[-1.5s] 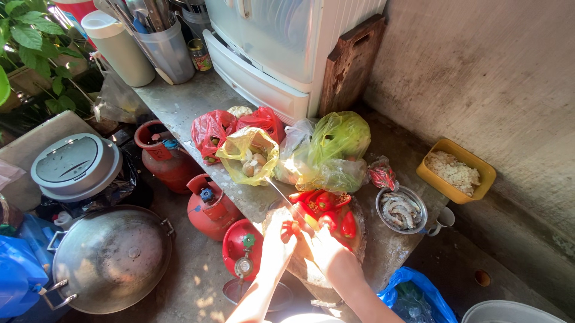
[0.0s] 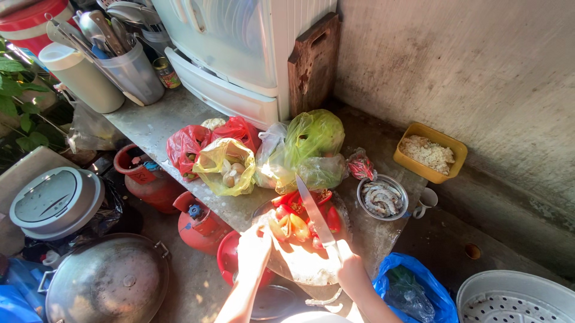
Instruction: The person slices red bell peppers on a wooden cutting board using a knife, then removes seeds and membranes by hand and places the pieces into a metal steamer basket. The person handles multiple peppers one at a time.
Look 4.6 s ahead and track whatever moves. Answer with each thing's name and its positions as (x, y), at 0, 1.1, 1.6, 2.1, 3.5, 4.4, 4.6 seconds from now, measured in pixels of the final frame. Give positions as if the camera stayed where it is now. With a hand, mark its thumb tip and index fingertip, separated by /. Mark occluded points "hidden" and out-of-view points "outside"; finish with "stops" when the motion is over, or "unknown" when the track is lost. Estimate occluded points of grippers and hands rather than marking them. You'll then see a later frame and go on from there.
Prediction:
kitchen knife: (316, 218) (304, 221) (287, 237) (276, 222) (279, 235) (298, 236) (322, 222)
red bell pepper: (284, 202) (273, 206) (254, 225) (262, 232) (265, 239) (271, 223) (278, 220)
left hand: (266, 232)/(262, 224) (258, 206)/(264, 209) (257, 232)/(243, 218) (270, 236)/(263, 224) (269, 248)/(260, 231) (263, 230)/(262, 215) (273, 229)/(273, 211)
right hand: (333, 257)/(329, 247) (325, 261)/(324, 253) (313, 262)/(313, 257) (301, 265)/(300, 257) (295, 269)/(293, 258) (324, 273)/(325, 268) (343, 267)/(346, 261)

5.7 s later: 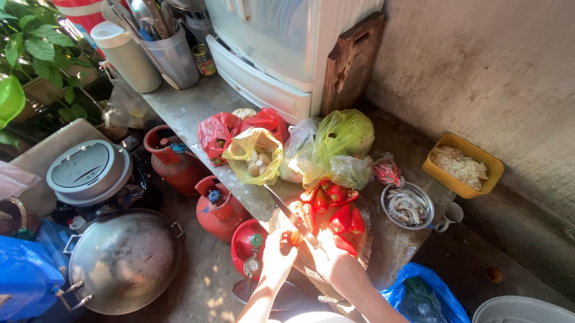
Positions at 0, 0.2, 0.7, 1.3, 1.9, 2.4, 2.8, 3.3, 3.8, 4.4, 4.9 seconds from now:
kitchen knife: (292, 218) (292, 217) (289, 218) (293, 233) (366, 213) (363, 215) (309, 242) (299, 222) (290, 211) (287, 210) (299, 233)
red bell pepper: (291, 239) (291, 238) (288, 240) (278, 238) (313, 221) hidden hidden hidden hidden hidden hidden
red bell pepper: hidden hidden hidden hidden (324, 200) (321, 202) (283, 235) (292, 238) stops
left hand: (294, 249)/(285, 229) (294, 249)/(283, 230) (294, 248)/(285, 232) (288, 242)/(280, 232) (313, 221)/(311, 206) (322, 211)/(311, 198) (291, 246)/(278, 225) (300, 248)/(286, 227) stops
right hand: (323, 260)/(311, 238) (325, 261)/(315, 245) (316, 260)/(315, 252) (313, 265)/(311, 251) (372, 255)/(370, 255) (367, 257)/(366, 261) (334, 270)/(332, 253) (339, 272)/(340, 270) (321, 258)/(315, 246) (322, 258)/(315, 246) (326, 259)/(319, 251)

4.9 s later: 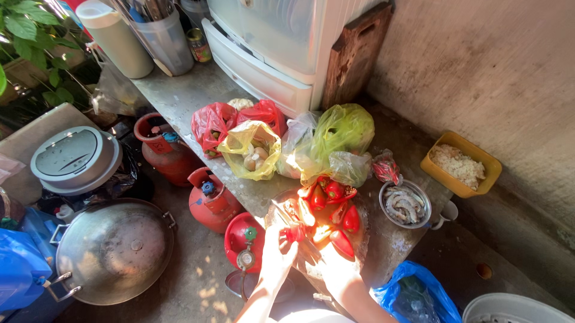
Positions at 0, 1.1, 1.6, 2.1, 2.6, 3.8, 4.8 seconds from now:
kitchen knife: (296, 229) (364, 217) (385, 229) (289, 217) (285, 209) (326, 216) (317, 233)
red bell pepper: (291, 234) (314, 217) hidden hidden hidden hidden hidden
red bell pepper: (342, 244) (342, 244) (349, 232) (294, 239) (294, 241) (311, 224) (347, 240)
left hand: (296, 244)/(287, 228) (317, 224)/(315, 204) (347, 239)/(352, 224) (299, 246)/(290, 231) (294, 248)/(287, 233) (311, 241)/(318, 232) (284, 227)/(274, 213)
right hand: (324, 256)/(316, 247) (372, 260)/(374, 259) (386, 265)/(387, 272) (331, 265)/(333, 261) (320, 264)/(316, 252) (348, 250)/(350, 232) (361, 273)/(363, 269)

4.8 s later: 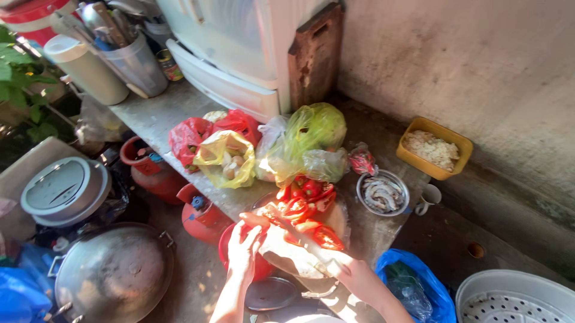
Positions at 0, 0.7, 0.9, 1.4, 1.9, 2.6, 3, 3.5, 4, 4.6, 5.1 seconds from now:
kitchen knife: (292, 235) (274, 230) (277, 221) (264, 211) (269, 228) (382, 215) (364, 239) (345, 209) stops
red bell pepper: (252, 230) (271, 244) (271, 243) (273, 239) (274, 246) (275, 236) (287, 241) (293, 233) (315, 236) (383, 276) (394, 268)
left hand: (257, 232)/(248, 219) (276, 250)/(267, 234) (277, 251)/(265, 234) (274, 250)/(267, 236) (275, 257)/(271, 238) (282, 241)/(271, 224) (300, 235)/(289, 218) (297, 244)/(289, 225) (312, 238)/(313, 225) (377, 273)/(378, 257) (386, 261)/(382, 249)
right hand: (336, 270)/(339, 266) (317, 274)/(319, 269) (320, 273)/(319, 266) (297, 255)/(292, 245) (295, 259)/(296, 249) (388, 257)/(395, 253) (370, 279)/(379, 268) (344, 241)/(343, 230) (321, 244)/(324, 234) (382, 276)/(394, 275) (421, 289)/(419, 285)

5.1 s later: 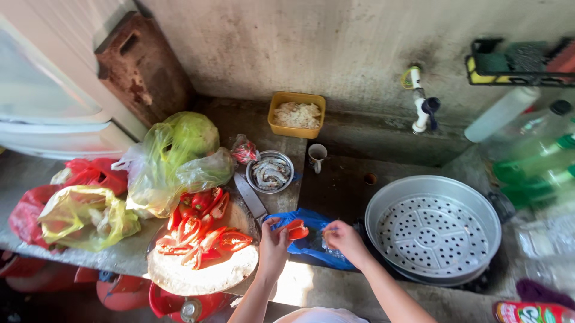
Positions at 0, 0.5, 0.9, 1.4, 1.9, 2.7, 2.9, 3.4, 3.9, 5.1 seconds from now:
red bell pepper: (296, 231) (286, 230) (274, 234) (219, 269) hidden hidden hidden hidden hidden hidden
red pepper half: (234, 240) (234, 240) (234, 240) (234, 240) (255, 235) (308, 220) (305, 220) (305, 219) (300, 222) (307, 228)
left hand: (286, 229)/(280, 219) (285, 230)/(278, 215) (261, 237)/(260, 227) (213, 280)/(203, 266) (250, 236)/(248, 223) (301, 214)/(302, 215) (297, 212)/(298, 215) (300, 214)/(298, 216) (296, 217)/(292, 217) (306, 226)/(302, 224)
right hand: (323, 234)/(322, 231) (292, 233)/(293, 230) (301, 225)/(304, 221) (256, 244)/(253, 237) (256, 228)/(252, 224) (310, 220)/(314, 214) (312, 223)/(316, 216) (311, 225)/(312, 217) (314, 226)/(316, 222) (306, 224)/(305, 227)

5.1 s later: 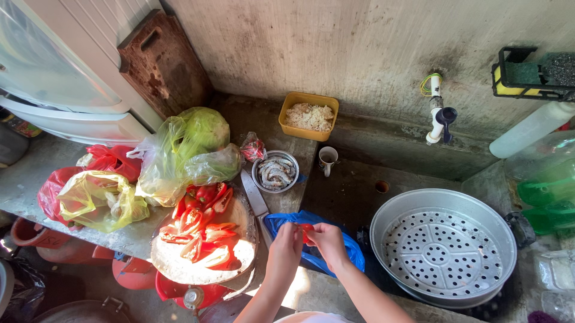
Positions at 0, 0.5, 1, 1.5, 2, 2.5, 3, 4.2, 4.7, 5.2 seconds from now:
metal steamer basket: (442, 247) (442, 247) (442, 247) (442, 247) (416, 216) (396, 216) stops
black faucet handle: (447, 119) (447, 119) (447, 119) (447, 119) (447, 119) (447, 119) (447, 119) (447, 119) (445, 124) (427, 126)
red pepper half: (306, 234) (291, 227) (302, 234) (302, 242) (306, 241) (346, 219) (412, 208) stops
red pepper half: hidden hidden hidden hidden hidden hidden (225, 236) (359, 216) (395, 215) (395, 215)
red pepper half: hidden hidden hidden hidden hidden hidden hidden (174, 259) (190, 258) (257, 226)
left hand: (302, 233)/(298, 230) (288, 223)/(284, 222) (298, 253)/(303, 245) (295, 244)/(294, 238) (300, 244)/(296, 241) (341, 217)/(336, 215) (255, 235)/(255, 221) (297, 234)/(300, 219) (188, 258)/(176, 248) (246, 218)/(254, 216)
right hand: (306, 230)/(304, 233) (313, 242)/(310, 239) (328, 236)/(326, 228) (345, 246)/(342, 233) (389, 242)/(386, 237) (415, 171)/(418, 168) (478, 136)/(484, 138) (369, 216)/(368, 211) (439, 137)/(448, 139) (300, 214)/(297, 209)

